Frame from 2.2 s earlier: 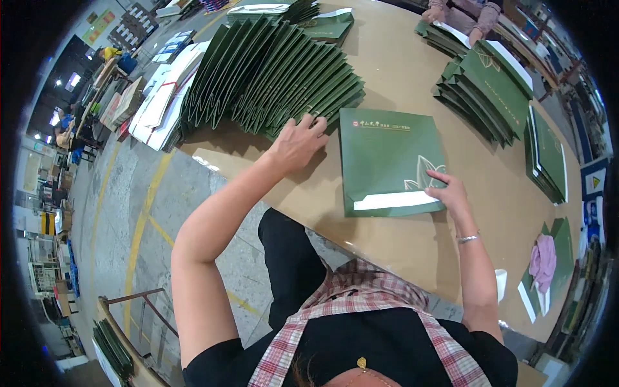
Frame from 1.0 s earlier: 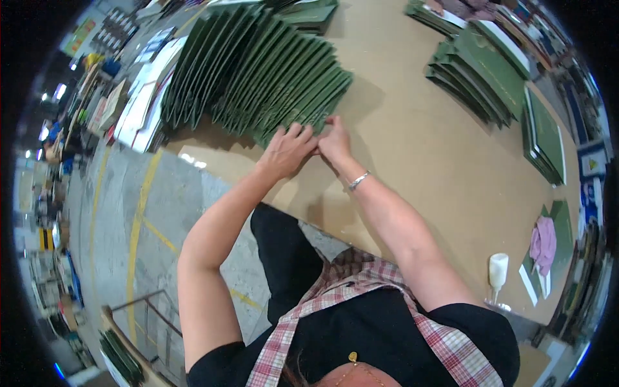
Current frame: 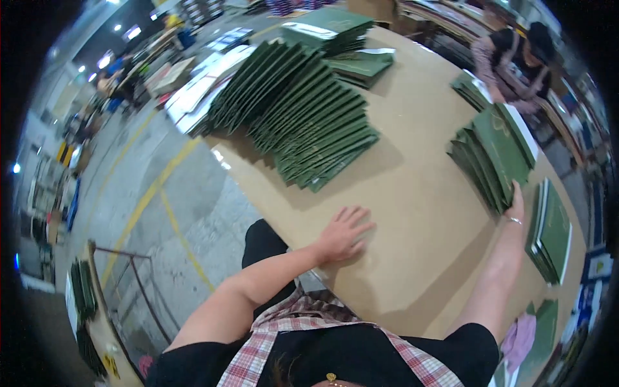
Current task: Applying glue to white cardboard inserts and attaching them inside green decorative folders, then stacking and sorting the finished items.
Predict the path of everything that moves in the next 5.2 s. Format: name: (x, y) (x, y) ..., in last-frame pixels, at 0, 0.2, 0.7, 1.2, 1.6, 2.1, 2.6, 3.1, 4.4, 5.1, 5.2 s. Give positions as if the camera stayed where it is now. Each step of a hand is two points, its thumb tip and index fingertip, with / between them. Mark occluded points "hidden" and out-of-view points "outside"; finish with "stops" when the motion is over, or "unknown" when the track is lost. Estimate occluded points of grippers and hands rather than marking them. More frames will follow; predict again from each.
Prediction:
fanned row of green paper bags: (295, 111) (295, 111) (295, 111) (295, 111) (295, 111) (275, 110) (279, 116) (279, 113) (289, 145) (271, 118) (286, 128)
stack of open-bottomed green bags: (493, 155) (474, 138) (483, 150) (512, 228) (430, 176) stops
left hand: (357, 242)/(369, 222) (354, 241)/(365, 220) (367, 241)/(375, 222) (336, 212)/(329, 191) (206, 156)/(207, 151) (197, 145)/(205, 136) (202, 136)/(216, 126) (189, 131)/(199, 126) (250, 168)/(263, 165) (224, 83)/(231, 74) (264, 96)/(276, 84)
right hand: (511, 176)/(503, 179) (497, 163)/(490, 168) (485, 179)/(482, 177) (506, 248)/(495, 238) (472, 176)/(455, 163) (326, 34)/(319, 54) (298, 50)/(298, 63) (280, 42)/(275, 59) (351, 94)/(351, 105) (234, 98)/(232, 75) (255, 115)/(250, 90)

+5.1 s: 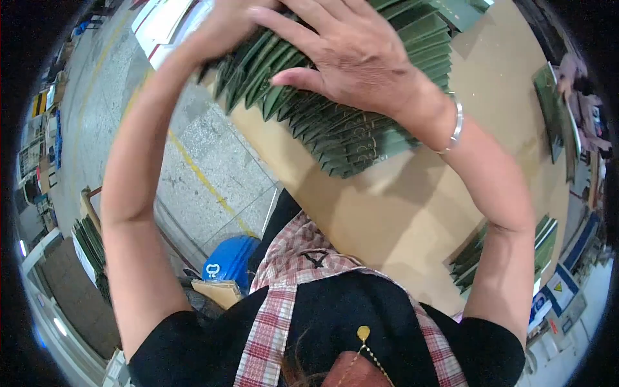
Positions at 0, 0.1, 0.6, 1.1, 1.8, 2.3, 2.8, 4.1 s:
fanned row of green paper bags: (334, 87) (344, 79) (338, 68) (325, 56) (310, 66) (332, 68) (338, 76) (369, 91)
left hand: (242, 3)/outside (321, 30)/(343, 5) (361, 96)/(375, 72) (361, 90)/(373, 64) (282, 36)/(289, 9) (323, 82)/(328, 52) (321, 85)/(324, 54) (238, 70)/(259, 21)
right hand: (272, 68)/(263, 6) (309, 89)/(302, 35) (343, 136)/(353, 97) (308, 92)/(303, 49) (325, 87)/(319, 57) (323, 92)/(317, 64) (322, 115)/(317, 81) (447, 206)/(488, 206)

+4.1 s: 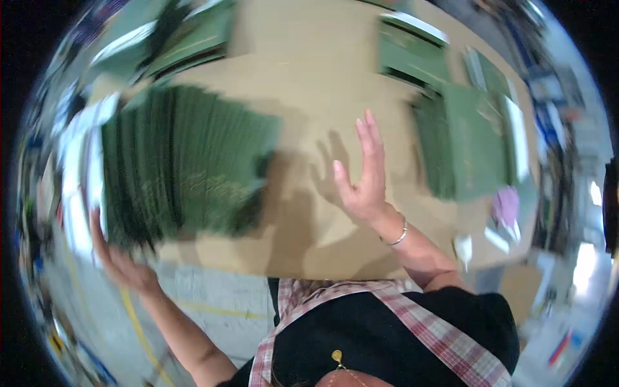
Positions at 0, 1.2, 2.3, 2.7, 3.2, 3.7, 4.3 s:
stack of open-bottomed green bags: (464, 142) (440, 142) (472, 190) (474, 170) stops
green paper bag with white strip: hidden (438, 116) (485, 164) (474, 156) (355, 216) (367, 228) (375, 215)
white glue bottle: hidden (458, 242) (458, 242) (458, 242) (454, 230) (474, 290) (386, 283)
left hand: (109, 246)/(98, 210) (430, 163)/(425, 136) (495, 170)/(483, 158) (443, 163)/(441, 149) (308, 249)/(322, 241) (332, 248)/(334, 241) (335, 231)/(336, 225)
right hand: (335, 164)/(360, 121) (475, 142)/(465, 139) (446, 189)/(446, 185) (434, 216)/(432, 205) (446, 241)/(463, 222) (469, 292)/(506, 266) (374, 283)/(400, 279)

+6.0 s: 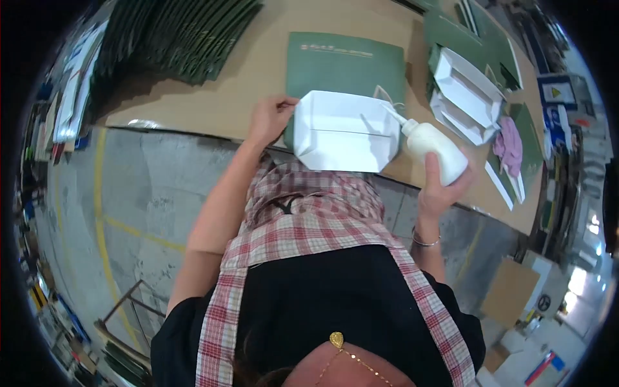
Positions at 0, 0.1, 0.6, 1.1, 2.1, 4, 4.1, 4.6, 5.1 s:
green paper bag with white strip: (345, 97) (344, 99) (347, 99) (346, 99) (350, 85) (350, 90) stops
white glue bottle: (433, 151) (442, 163) (430, 155) (433, 157) (355, 149) (407, 170) (414, 172) (406, 132) (437, 172)
left hand: (293, 107)/(297, 102) (289, 106)/(293, 101) (291, 105)/(296, 101) (291, 105)/(296, 101) (297, 122)/(300, 111) (295, 121)/(298, 110) (295, 121)/(298, 109) (311, 129)/(327, 121) (357, 131)/(376, 130)
right hand: (422, 153)/(455, 148) (433, 166)/(466, 163) (419, 156)/(449, 149) (422, 158)/(450, 151) (345, 156)/(374, 132) (399, 172)/(421, 156) (409, 173)/(430, 158) (420, 134)/(413, 122) (435, 171)/(456, 166)

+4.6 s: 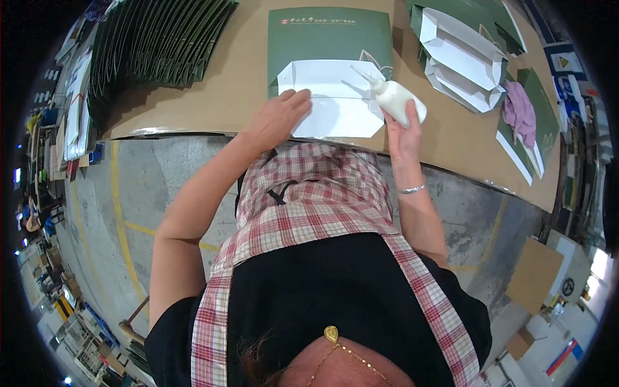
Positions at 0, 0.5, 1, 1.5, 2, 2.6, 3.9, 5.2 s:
green paper bag with white strip: (331, 70) (328, 69) (328, 70) (328, 70) (328, 69) (330, 67) (330, 69) (335, 84)
white glue bottle: (399, 103) (435, 141) (420, 143) (412, 156) (394, 156) (347, 147) (468, 136) (468, 136)
left hand: (297, 114)/(312, 103) (347, 110)/(367, 105) (345, 109)/(366, 104) (335, 108)/(366, 105) (338, 107)/(367, 106) (335, 107)/(368, 107) (335, 106)/(363, 99) (281, 142)/(284, 123)
right hand: (413, 102)/(406, 92) (432, 140)/(456, 132) (410, 145)/(436, 134) (403, 158)/(428, 145) (385, 159)/(410, 142) (337, 152)/(356, 127) (388, 92)/(387, 77) (381, 156)/(381, 117)

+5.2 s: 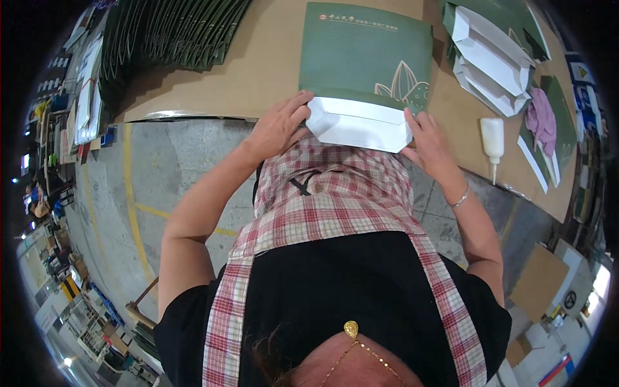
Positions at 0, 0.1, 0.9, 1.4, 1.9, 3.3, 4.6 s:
green paper bag with white strip: (364, 75) (363, 76) (366, 67) (368, 62) (357, 60) (282, 22) (246, 8)
green paper bag with white flaps: (493, 41) (493, 41) (493, 41) (493, 41) (493, 41) (493, 41) (379, 46)
left hand: (305, 130)/(309, 111) (305, 129)/(306, 115) (344, 120)/(365, 106) (358, 134)/(375, 115) (359, 129)/(380, 107) (222, 28)/(235, 11) (302, 74)/(310, 43)
right hand: (405, 152)/(408, 112) (407, 149)/(409, 112) (406, 123)/(413, 108) (373, 99)/(370, 79) (407, 102)/(431, 89) (335, 49)/(332, 28) (391, 72)/(388, 67)

